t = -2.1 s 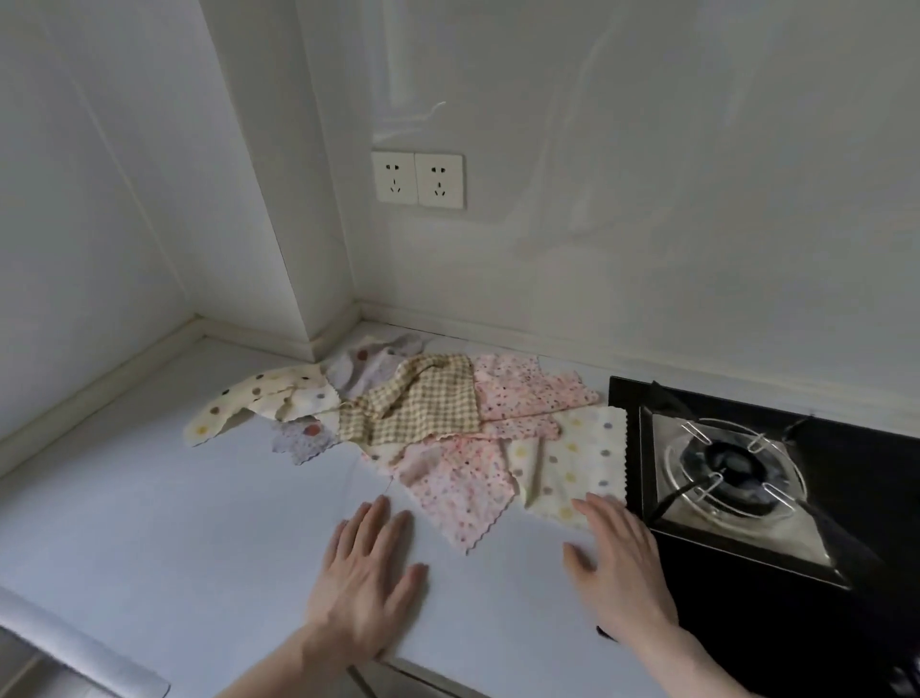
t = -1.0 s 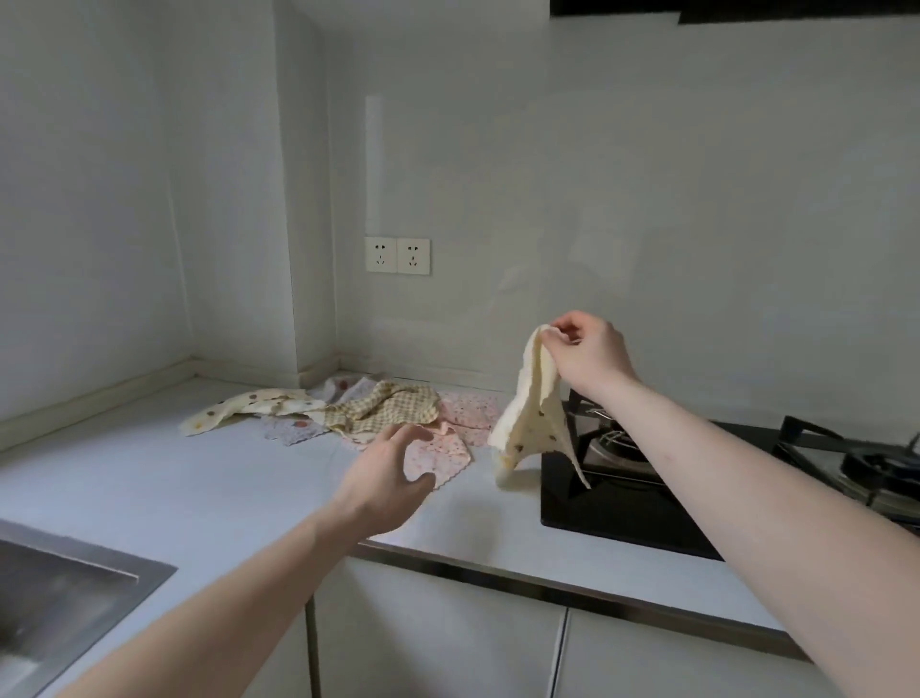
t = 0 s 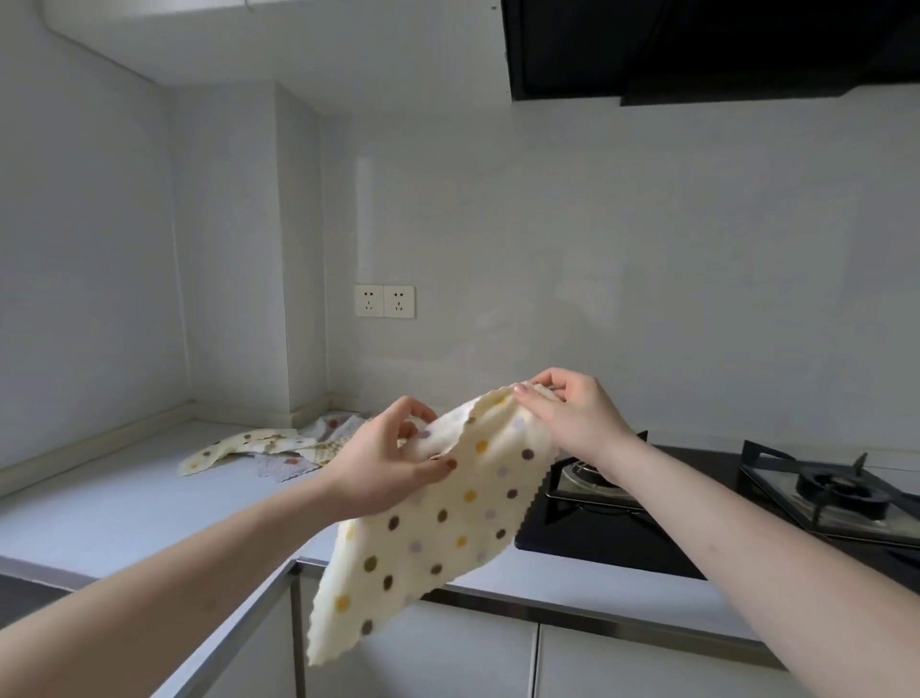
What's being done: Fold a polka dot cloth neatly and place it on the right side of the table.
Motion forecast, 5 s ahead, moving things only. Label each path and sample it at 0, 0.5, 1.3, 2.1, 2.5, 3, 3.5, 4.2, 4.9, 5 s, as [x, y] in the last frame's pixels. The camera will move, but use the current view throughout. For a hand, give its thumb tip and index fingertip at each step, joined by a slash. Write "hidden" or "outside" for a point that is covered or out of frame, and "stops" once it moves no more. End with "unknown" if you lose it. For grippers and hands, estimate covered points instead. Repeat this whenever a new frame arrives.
cream polka dot cloth: [438, 518] [443, 522] [450, 531] [516, 551] [490, 539] [442, 531] [441, 500] [439, 520] [433, 499] [432, 498]
left hand: [453, 460]/[437, 426] [451, 475]/[438, 435] [418, 465]/[422, 477] [467, 515]/[457, 483] [430, 471]/[427, 485] [392, 448]/[389, 467] [394, 457]/[410, 458] [368, 508]/[392, 516] [372, 462]/[372, 481] [372, 462]/[377, 477]
right hand: [513, 382]/[520, 400] [509, 399]/[519, 416] [519, 420]/[529, 438] [495, 442]/[500, 452] [509, 421]/[512, 429] [510, 438]/[510, 445] [505, 446]/[503, 450] [500, 512]/[493, 513] [499, 448]/[493, 449] [494, 450]/[489, 450]

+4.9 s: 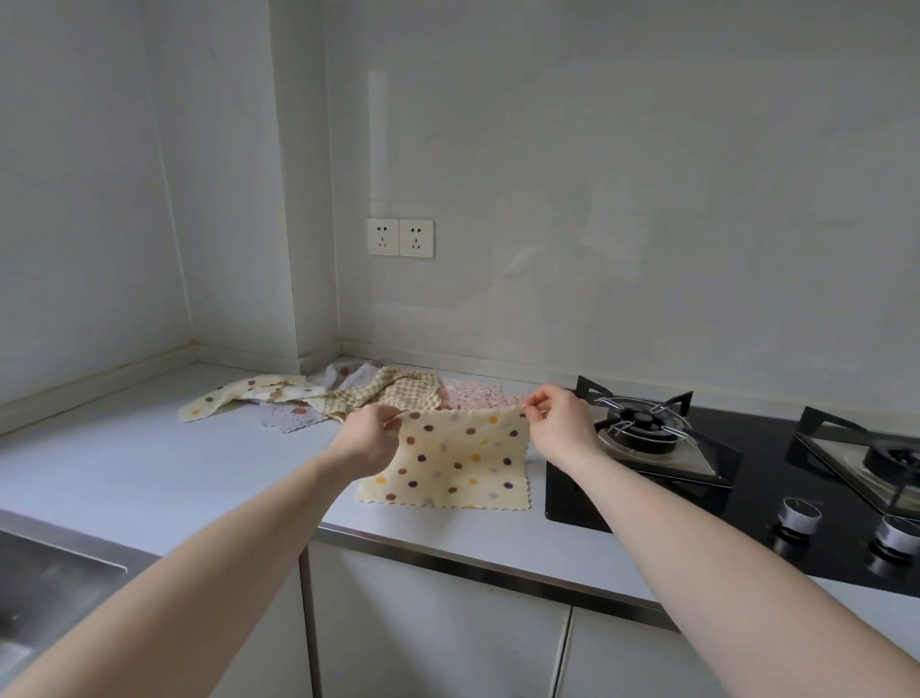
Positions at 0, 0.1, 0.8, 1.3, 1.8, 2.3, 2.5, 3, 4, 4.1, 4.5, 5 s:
cream polka dot cloth: [454, 461] [453, 459] [452, 477] [453, 489] [448, 514] [442, 513] [441, 512] [432, 509] [406, 513] [403, 514] [409, 509] [417, 487]
left hand: [386, 419]/[386, 439] [386, 418]/[392, 435] [386, 489]/[409, 485] [387, 519]/[399, 501] [377, 484]/[363, 470] [373, 485]/[368, 476] [369, 486]/[362, 488] [368, 484]/[363, 486] [381, 486]/[367, 484] [379, 483]/[364, 486] [381, 487]/[384, 486] [388, 477]/[394, 467]
right hand: [532, 408]/[526, 409] [526, 410]/[521, 410] [527, 493]/[517, 497] [537, 511]/[534, 526] [528, 489]/[542, 471] [511, 487]/[524, 478] [515, 487]/[524, 482] [477, 455]/[493, 441] [429, 481]/[444, 468] [425, 486]/[441, 471] [444, 490]/[438, 470] [453, 484]/[451, 482]

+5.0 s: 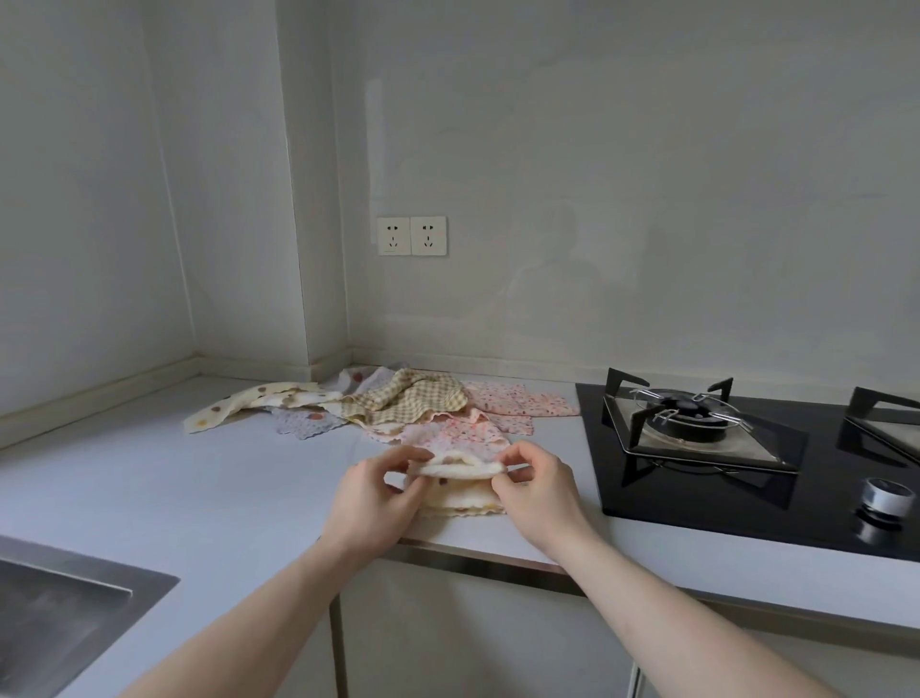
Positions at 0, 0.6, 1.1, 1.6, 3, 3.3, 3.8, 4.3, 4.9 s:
cream polka dot cloth: [460, 484] [461, 485] [461, 491] [457, 487] outside outside outside outside outside
left hand: [427, 473]/[433, 462] [436, 505]/[442, 476] [443, 500]/[442, 493] [427, 482]/[425, 464] outside outside outside outside outside
right hand: [500, 479]/[498, 476] [494, 488]/[497, 493] [480, 479]/[505, 494] [474, 486]/[483, 482] outside outside outside outside outside

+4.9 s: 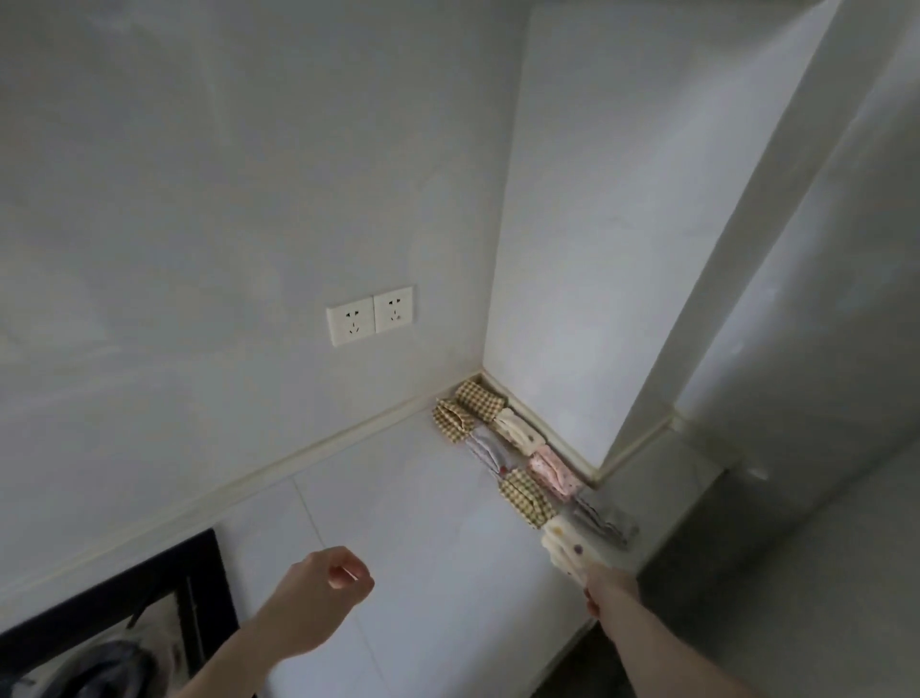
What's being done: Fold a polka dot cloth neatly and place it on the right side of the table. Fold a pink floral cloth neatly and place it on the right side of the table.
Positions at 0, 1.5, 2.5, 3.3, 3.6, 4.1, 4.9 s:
left hand: [365, 587]/[365, 591] outside unknown
right hand: [583, 572]/[592, 588] [422, 613]/[418, 582] unknown

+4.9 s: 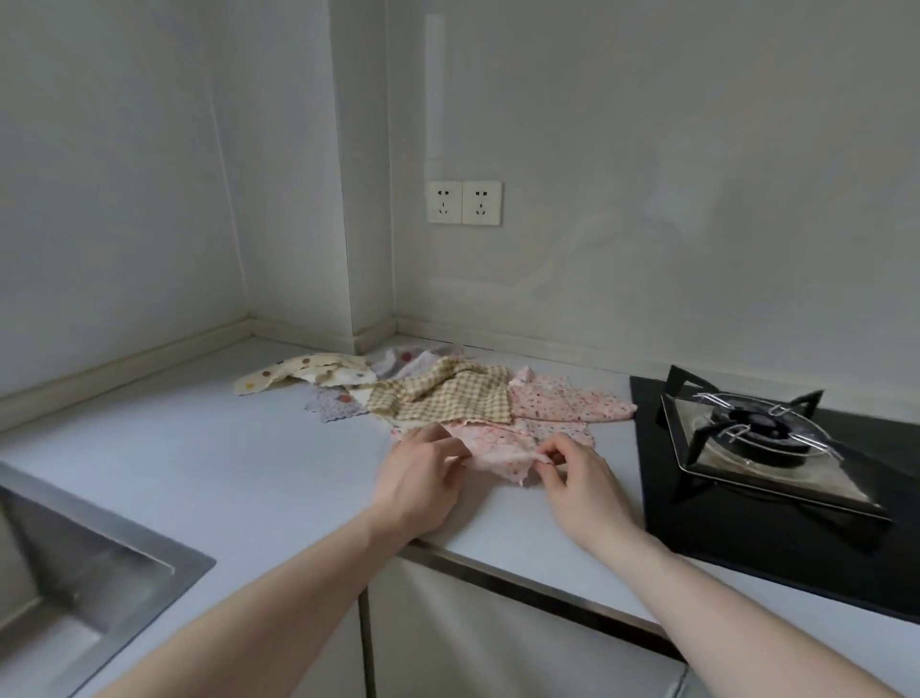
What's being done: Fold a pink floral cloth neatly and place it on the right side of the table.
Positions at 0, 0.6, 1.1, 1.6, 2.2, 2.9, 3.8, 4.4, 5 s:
pink floral cloth: [496, 449] [507, 420] [520, 472] [476, 506] [544, 401] [571, 572] [535, 540] [535, 528] [554, 531]
left hand: [462, 460]/[471, 455] [466, 300]/[464, 318] [509, 334]/[467, 372] [587, 370]/[534, 386] [493, 277]/[486, 285] [478, 564]/[465, 563] [462, 500]/[456, 481] [463, 498]/[445, 508] [450, 516]/[451, 516]
right hand: [538, 459]/[537, 464] [610, 321]/[598, 325] [635, 354]/[641, 369] [555, 416]/[567, 423] [708, 315]/[682, 327] [711, 566]/[709, 577] [626, 510]/[641, 472] [630, 498]/[636, 498] [640, 497]/[647, 479]

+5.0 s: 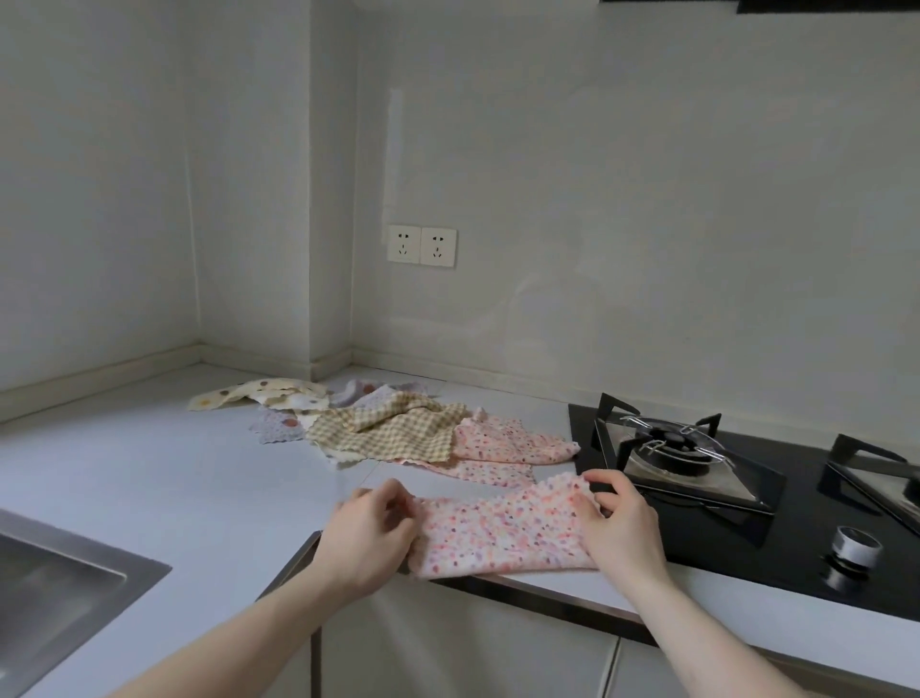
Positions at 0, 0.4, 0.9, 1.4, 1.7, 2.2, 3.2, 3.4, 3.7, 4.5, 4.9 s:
pink floral cloth: [503, 533] [503, 534] [504, 531] [461, 539] [454, 538] [449, 537] [456, 528] [457, 518] [455, 507] [451, 517] [455, 515]
left hand: [409, 517]/[410, 517] [412, 515]/[427, 511] [410, 511]/[422, 497] [406, 510]/[421, 503] [385, 503]/[413, 503] [424, 502]/[423, 486] [425, 485]/[423, 498] [422, 492]/[426, 494] [425, 502]/[425, 495] [436, 529]/[428, 522] [438, 516]/[421, 507]
right hand: [576, 496]/[581, 479] [579, 497]/[586, 483] [554, 473]/[557, 463] [465, 488]/[456, 471] [463, 477]/[464, 471] [462, 502]/[476, 489] [473, 502]/[482, 479] [488, 503]/[488, 495] [496, 511]/[495, 502] [478, 501]/[498, 530] [463, 509]/[488, 492]

